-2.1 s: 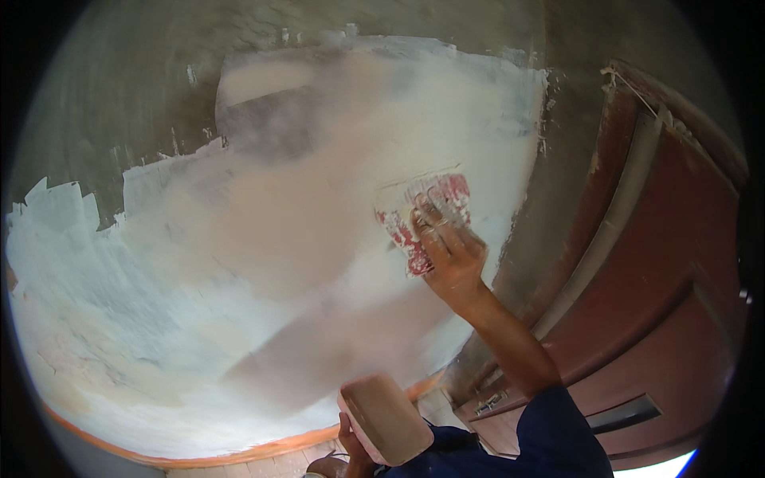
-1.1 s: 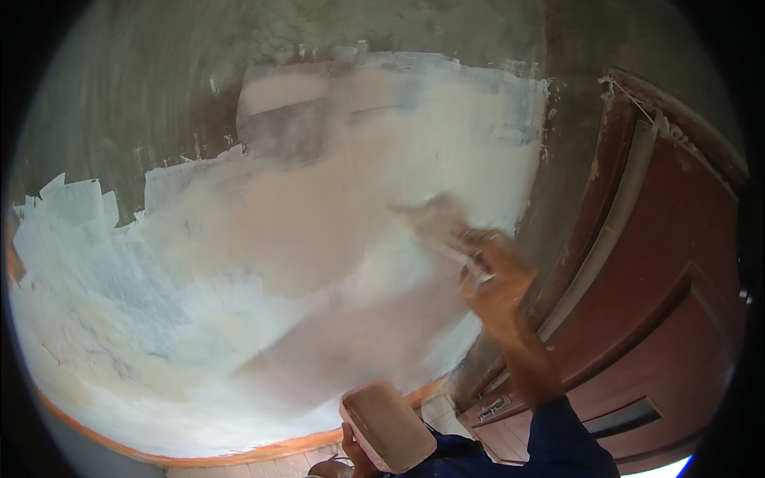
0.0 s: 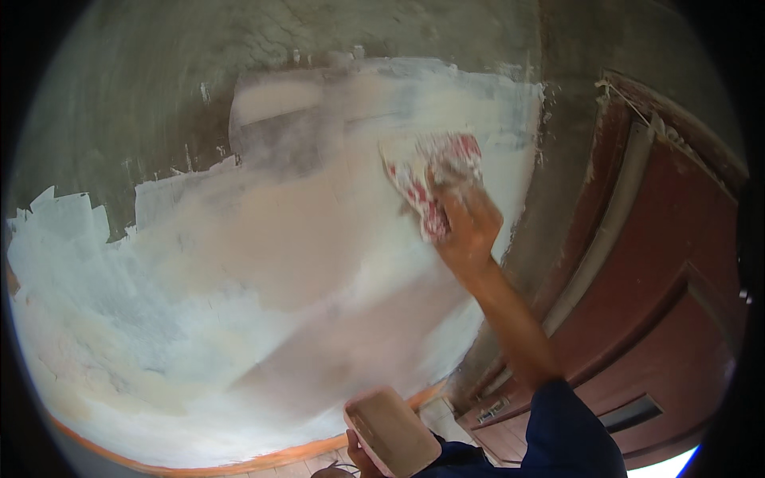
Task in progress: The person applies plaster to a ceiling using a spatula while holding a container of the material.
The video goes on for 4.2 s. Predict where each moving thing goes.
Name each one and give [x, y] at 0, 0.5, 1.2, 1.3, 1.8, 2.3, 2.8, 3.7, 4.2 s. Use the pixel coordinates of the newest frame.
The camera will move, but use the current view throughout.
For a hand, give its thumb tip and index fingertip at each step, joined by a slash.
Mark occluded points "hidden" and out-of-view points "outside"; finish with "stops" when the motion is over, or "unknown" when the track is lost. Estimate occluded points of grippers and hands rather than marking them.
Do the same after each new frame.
red plaster-covered spatula: [432, 177] [457, 301] [437, 301] [447, 295] [410, 222] [473, 231] [425, 266] [415, 271] [410, 182]
pink rectangular plaster container: [392, 434] [389, 426] [388, 425] [386, 427] [385, 426] [385, 434] [386, 434] [374, 439] [377, 447]
left hand: [347, 426]/[373, 411] [347, 425]/[374, 410] [342, 425]/[369, 409] [340, 424]/[367, 409] [339, 420]/[365, 405] [344, 430]/[367, 415] [340, 432]/[366, 415] [332, 437]/[355, 421] [338, 444]/[361, 427]
right hand: [444, 213]/[438, 182] [458, 316]/[457, 298] [447, 315]/[445, 299] [457, 312]/[456, 293] [414, 269]/[401, 228] [479, 251]/[463, 220] [435, 282]/[428, 272] [424, 300]/[411, 269] [420, 213]/[411, 186]

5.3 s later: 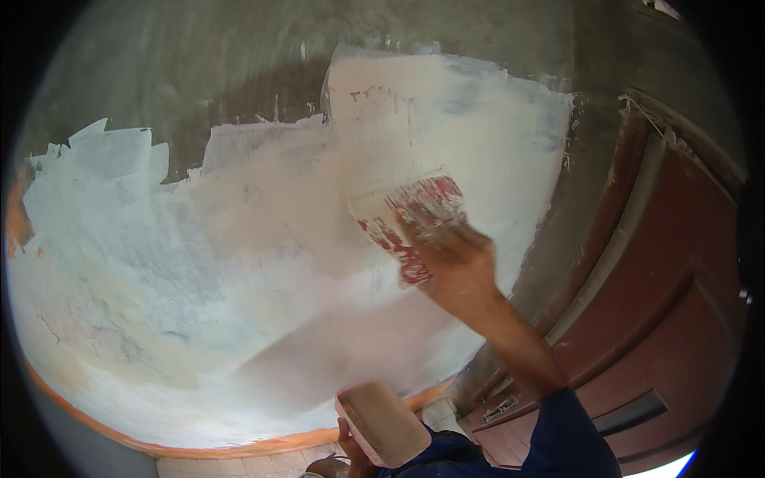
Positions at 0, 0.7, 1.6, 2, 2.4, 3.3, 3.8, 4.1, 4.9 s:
red plaster-covered spatula: [409, 220] [390, 175] [426, 83] [375, 156] [369, 130] [367, 197] [369, 113] [363, 223] [366, 214]
right hand: [423, 251]/[407, 210] [424, 198]/[419, 180] [443, 119]/[427, 78] [403, 178]/[388, 156] [393, 177]/[375, 125] [380, 221]/[369, 196] [386, 177]/[374, 115] [387, 268]/[355, 225] [376, 232]/[366, 219]

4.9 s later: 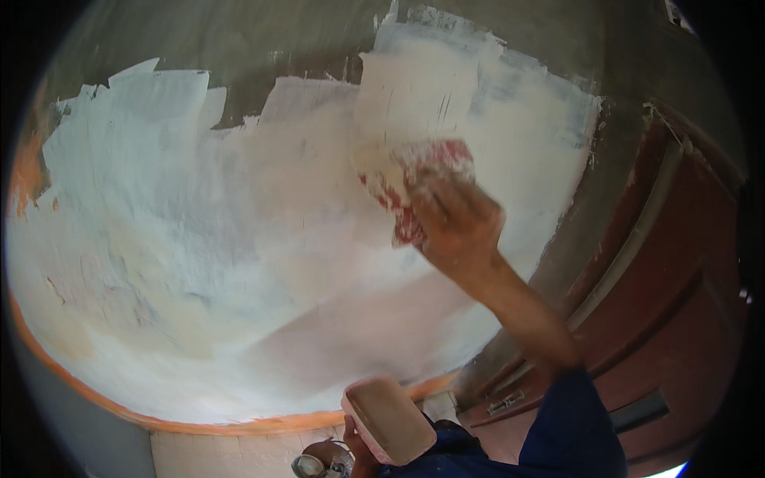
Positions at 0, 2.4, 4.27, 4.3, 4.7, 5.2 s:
red plaster-covered spatula: [414, 183] [405, 268] [437, 130] [430, 144] [418, 279] [392, 213]
pink rectangular plaster container: [388, 419] [378, 407] stops
left hand: [342, 415]/[367, 397] [338, 400]/[364, 386] [333, 411]/[358, 395] stops
right hand: [421, 201]/[414, 187] [416, 293]/[400, 265] [445, 179]/[432, 145] [429, 187]/[416, 158] [435, 303]/[417, 294] [402, 253]/[385, 230]

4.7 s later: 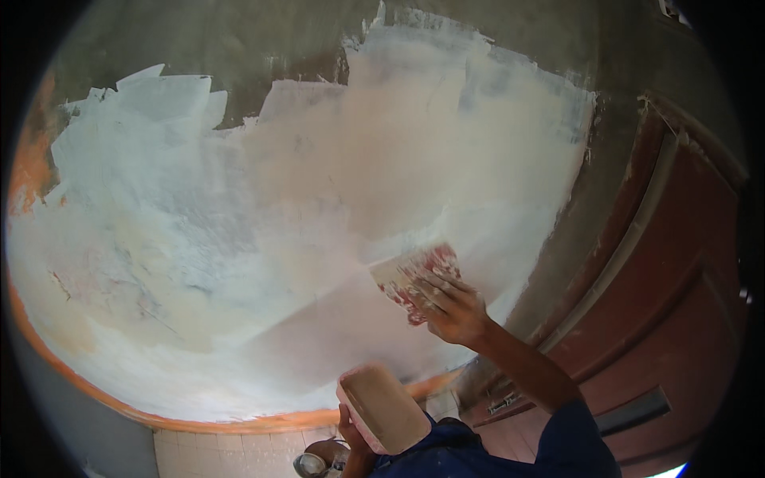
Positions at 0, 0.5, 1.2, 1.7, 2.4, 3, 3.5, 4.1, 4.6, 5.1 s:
red plaster-covered spatula: [417, 278] [390, 212] [447, 207] [488, 95] [475, 88] [490, 92] [480, 246] [485, 254] [516, 169] [556, 123]
right hand: [435, 302]/[416, 293] [400, 253]/[383, 230] [449, 243]/[445, 226] [488, 129]/[496, 104] [475, 127]/[479, 95] [511, 127]/[509, 87] [490, 267]/[487, 250] [480, 274]/[483, 259] [510, 190]/[515, 171] [551, 145]/[560, 120]

